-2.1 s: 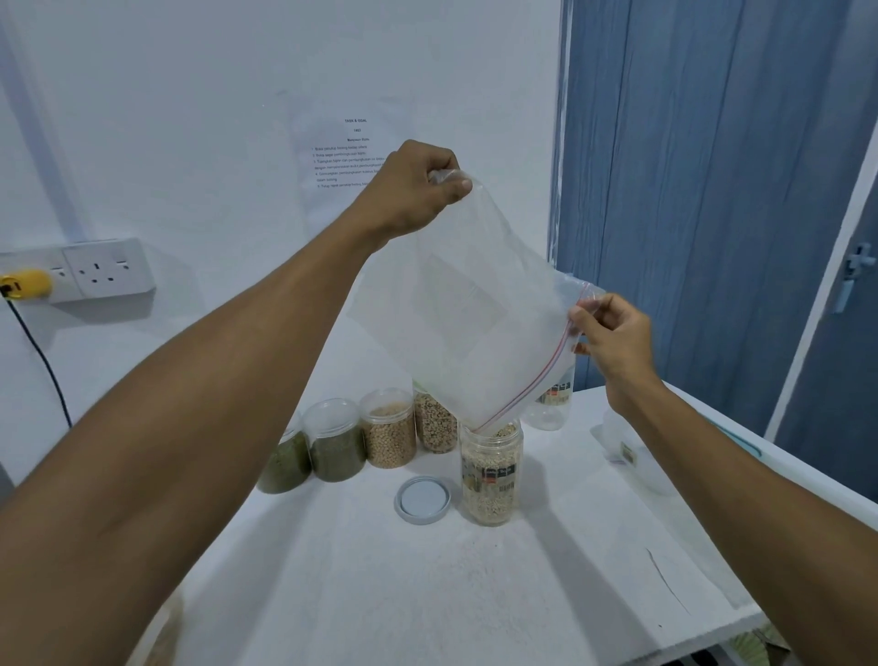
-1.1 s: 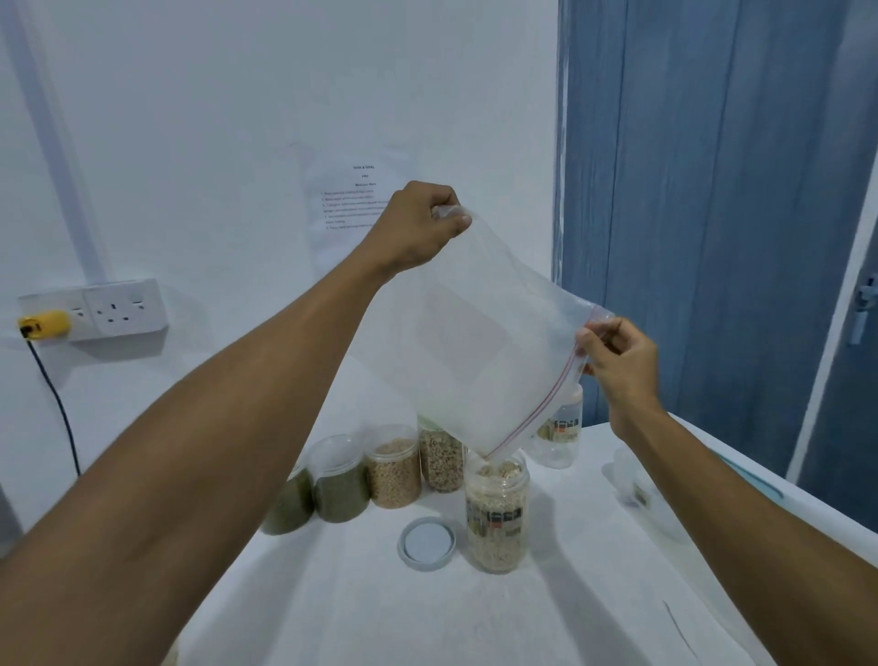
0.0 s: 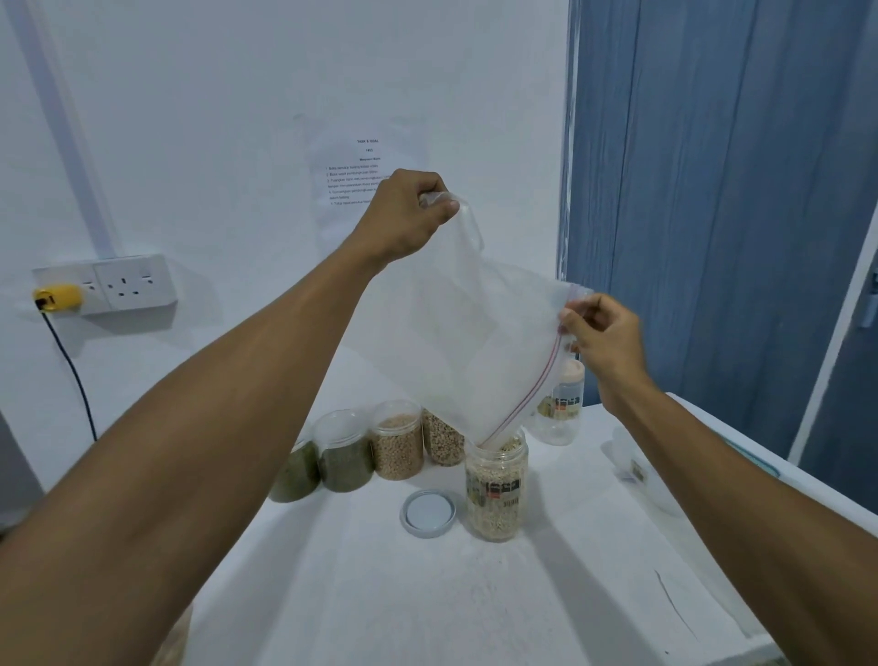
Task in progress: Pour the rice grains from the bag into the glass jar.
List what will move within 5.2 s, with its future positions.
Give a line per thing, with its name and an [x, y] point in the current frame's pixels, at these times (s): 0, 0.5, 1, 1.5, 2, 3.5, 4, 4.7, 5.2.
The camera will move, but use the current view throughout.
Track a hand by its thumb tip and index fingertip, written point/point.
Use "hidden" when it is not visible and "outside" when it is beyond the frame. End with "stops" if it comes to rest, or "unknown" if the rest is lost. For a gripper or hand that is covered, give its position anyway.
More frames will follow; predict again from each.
clear zip bag with red seal (rice bag): [460, 330] [470, 335] [479, 335] [469, 318] [479, 322] [495, 341] [476, 342] [353, 443] [354, 518]
left hand: [453, 201]/[439, 220] [434, 223]/[422, 241] [382, 311]/[381, 320] [383, 265]/[388, 270] [416, 274]/[420, 272] [426, 346]/[426, 319] [415, 372]/[402, 325] [344, 348]/[347, 353] [279, 392]/[279, 404]
right hand: [566, 311]/[568, 310] [540, 334]/[560, 314] [558, 320]/[576, 303] [561, 320]/[579, 307] [568, 336]/[589, 322] [573, 328]/[591, 313] [553, 322]/[567, 310] [380, 384]/[394, 350] [363, 404]/[369, 417]

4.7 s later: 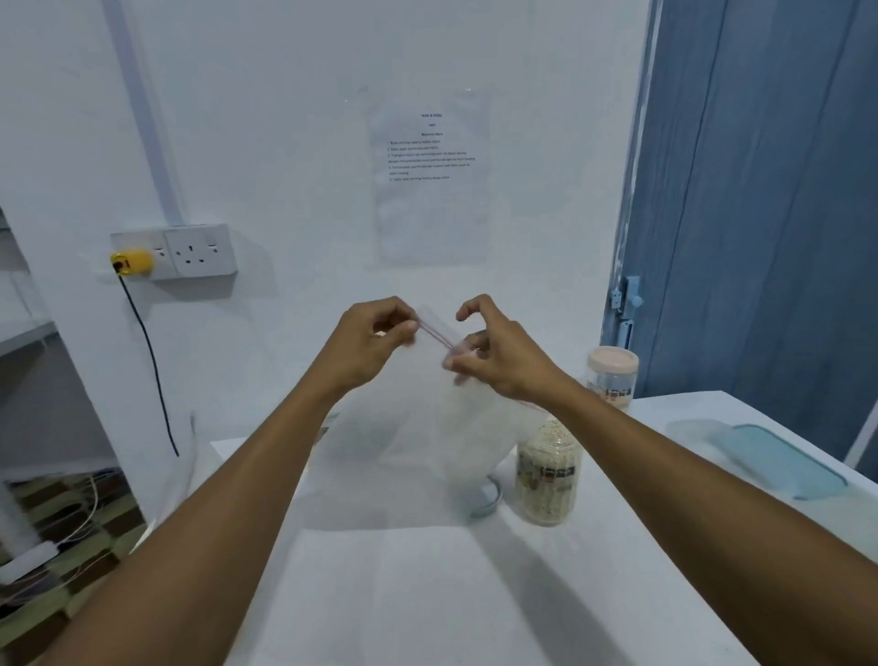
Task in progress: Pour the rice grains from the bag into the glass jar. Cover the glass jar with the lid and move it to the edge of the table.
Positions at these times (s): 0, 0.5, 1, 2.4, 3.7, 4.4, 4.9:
clear zip bag with red seal (rice bag): [418, 419] [409, 494] [447, 543] [502, 592] outside outside outside
left hand: [413, 324]/[415, 329] [347, 364]/[347, 376] [390, 423]/[388, 402] [413, 469]/[412, 472] [742, 511]/[727, 502] [782, 486]/[780, 466] [786, 467]/[781, 435]
right hand: [447, 362]/[462, 329] [429, 381]/[435, 394] [457, 412]/[475, 426] [571, 455]/[571, 462] outside [874, 507]/[874, 500] [832, 464]/[848, 461]

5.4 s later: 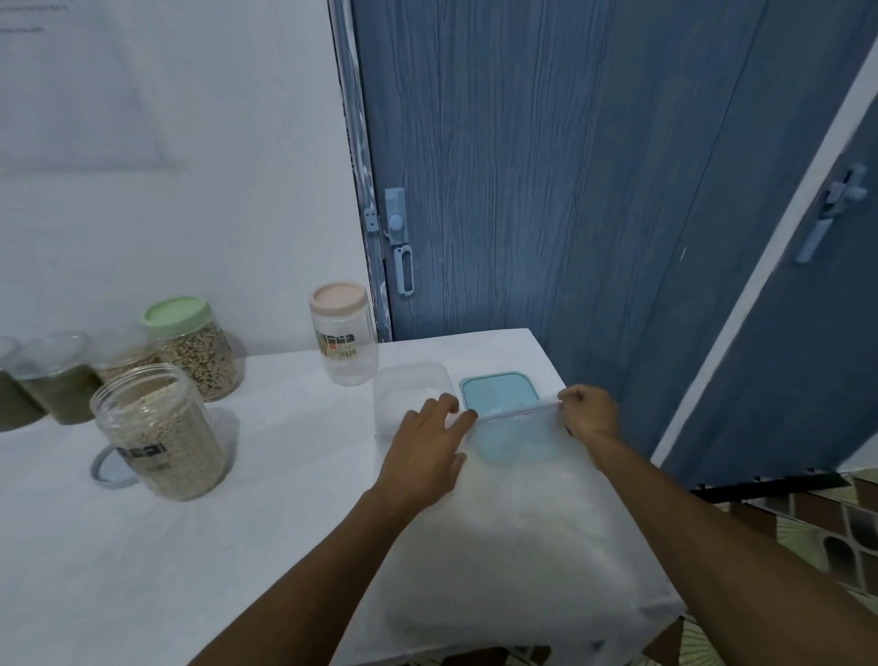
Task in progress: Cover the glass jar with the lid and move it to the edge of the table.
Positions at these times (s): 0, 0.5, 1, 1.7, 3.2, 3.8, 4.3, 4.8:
clear zip bag with red seal (rice bag): [519, 536] [521, 545] [526, 526] [527, 518] [553, 531] stops
labelled glass jar of rice: [162, 437] [162, 437] [162, 437] [162, 437] [162, 437] [149, 444] [125, 452] [97, 464]
round pale blue jar lid: [115, 466] [115, 466] [115, 466] [115, 466] [115, 466] [89, 474] [68, 384] [108, 408]
rectangular teal container lid: [508, 416] [506, 415] [516, 340] [548, 308] [514, 434] stops
left hand: [471, 453]/[475, 411] [484, 503]/[474, 483] [486, 485]/[475, 464] [486, 488]/[471, 462] [136, 479]/[130, 460] [98, 503]/[63, 493] [77, 395]/[97, 352] [108, 427]/[160, 384]
right hand: [568, 400]/[554, 402] [527, 401]/[539, 391] [544, 323]/[545, 315] [592, 297]/[604, 290] [265, 455]/[266, 429] [122, 497]/[196, 436] [117, 502]/[170, 438] [98, 479]/[163, 404]

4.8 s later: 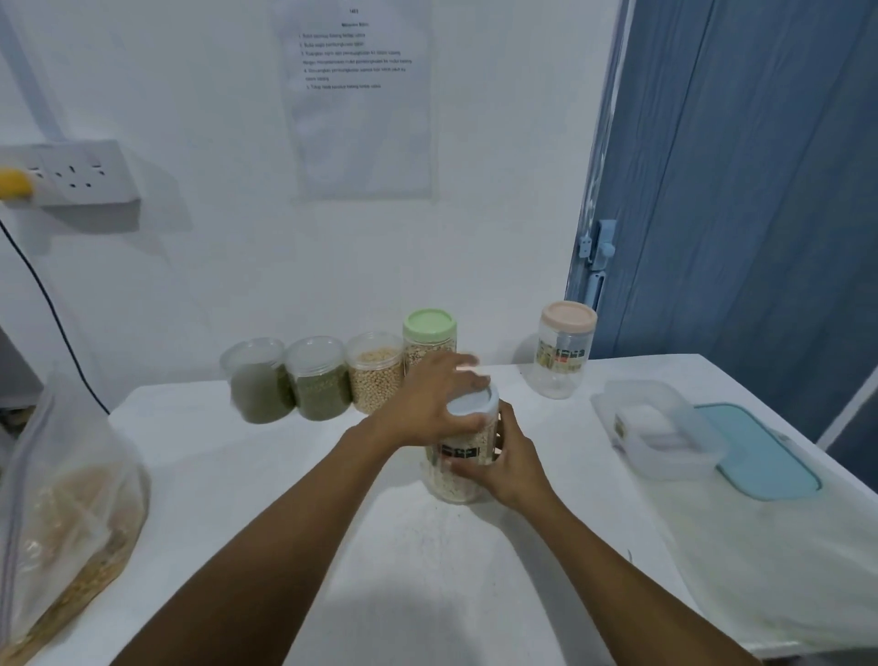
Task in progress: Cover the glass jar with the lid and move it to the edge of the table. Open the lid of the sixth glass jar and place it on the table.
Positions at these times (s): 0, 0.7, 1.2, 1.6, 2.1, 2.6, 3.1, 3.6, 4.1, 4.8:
labelled glass jar of rice: [461, 449] [462, 450] [478, 447] [499, 382] [486, 361] stops
round pale blue jar lid: [469, 400] [467, 397] [485, 393] [503, 341] [488, 321] stops
empty labelled glass jar: [561, 358] [561, 358] [561, 358] [561, 358] [561, 358] [563, 356] [549, 381] [472, 450] [372, 481] [370, 480]
round pink jar lid: [568, 316] [568, 316] [568, 316] [568, 316] [568, 316] [568, 316] [555, 338] [473, 393] [367, 421] [355, 423]
left hand: [491, 416]/[488, 383] [487, 419]/[465, 364] [508, 405]/[483, 360] [428, 447]/[419, 428] [427, 451]/[418, 439] [429, 446]/[419, 437] [429, 449]/[416, 447] [453, 411]/[443, 375] [390, 447]/[377, 388] [356, 447]/[365, 375]
right hand: [444, 464]/[478, 401] [448, 466]/[483, 405] [459, 455]/[496, 402] [483, 392]/[516, 360] [474, 369]/[507, 344] [542, 351]/[596, 339] [530, 367]/[575, 344] [461, 443]/[489, 393] [358, 492]/[381, 432] [347, 495]/[386, 428]

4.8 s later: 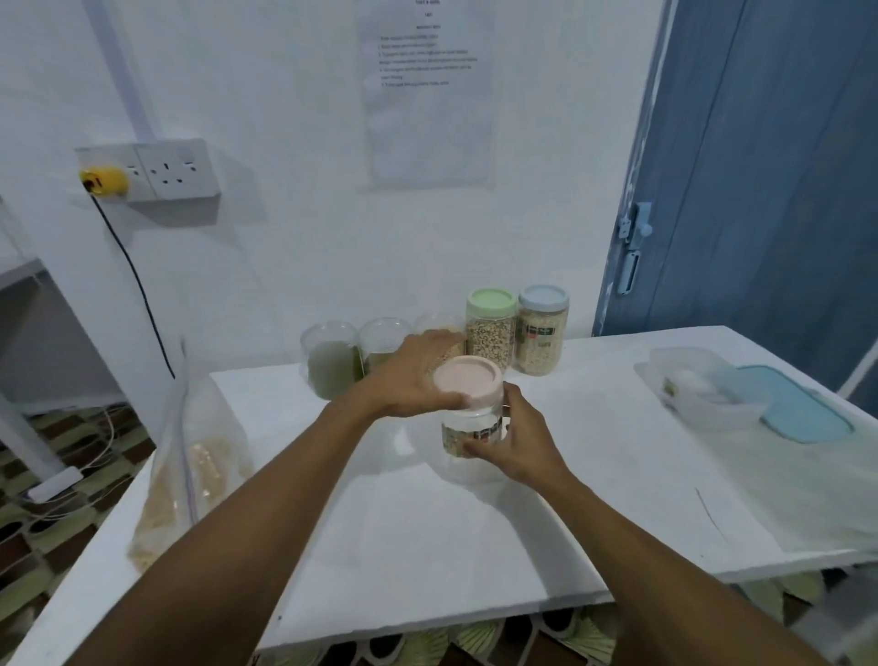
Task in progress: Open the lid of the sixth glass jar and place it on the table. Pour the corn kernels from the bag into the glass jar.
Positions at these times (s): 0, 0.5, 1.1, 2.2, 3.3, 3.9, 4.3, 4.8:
empty labelled glass jar: [471, 434] [485, 431] [497, 420] [491, 416] stops
round pink jar lid: [468, 379] [465, 339] [430, 434] [431, 444] stops
zip bag of corn kernels: [189, 474] [189, 474] [189, 474] [189, 474] [353, 437] [350, 449] [347, 454] [350, 442]
left hand: [474, 398]/[465, 339] [492, 354]/[459, 326] [405, 428]/[407, 427] [247, 437]/[202, 392] [326, 360]/[333, 366] [323, 377]/[317, 387] [316, 380]/[310, 386] [294, 331]/[275, 339]
right hand: [459, 443]/[485, 386] [475, 444]/[500, 386] [485, 437]/[514, 382] [392, 491]/[391, 497] [367, 348]/[375, 346] [349, 374]/[348, 368] [347, 380]/[349, 381] [371, 397]/[371, 397]

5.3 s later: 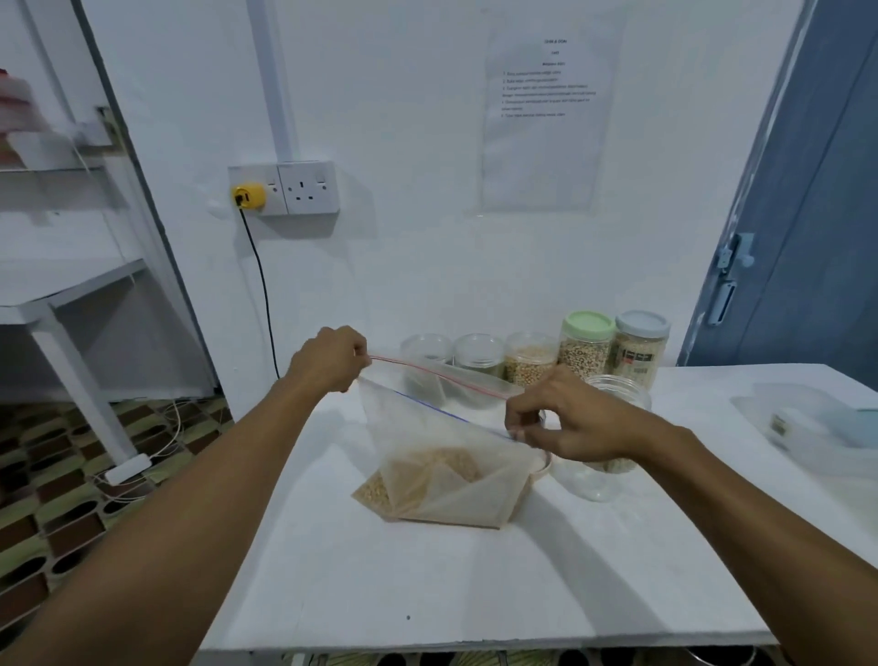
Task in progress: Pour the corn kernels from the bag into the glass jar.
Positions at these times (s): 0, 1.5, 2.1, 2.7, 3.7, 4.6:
zip bag of corn kernels: [446, 453] [451, 455] [455, 448] [468, 397] [479, 343] [513, 325]
left hand: [363, 358]/[356, 368] [395, 372]/[395, 354] [378, 469]/[382, 470] [371, 413]/[382, 412] [369, 301]/[381, 309] [399, 257]/[406, 270]
right hand: [513, 429]/[517, 439] [420, 395]/[418, 383] [413, 357]/[413, 359] [473, 288]/[476, 297] [534, 200]/[536, 210] [591, 196]/[590, 203]

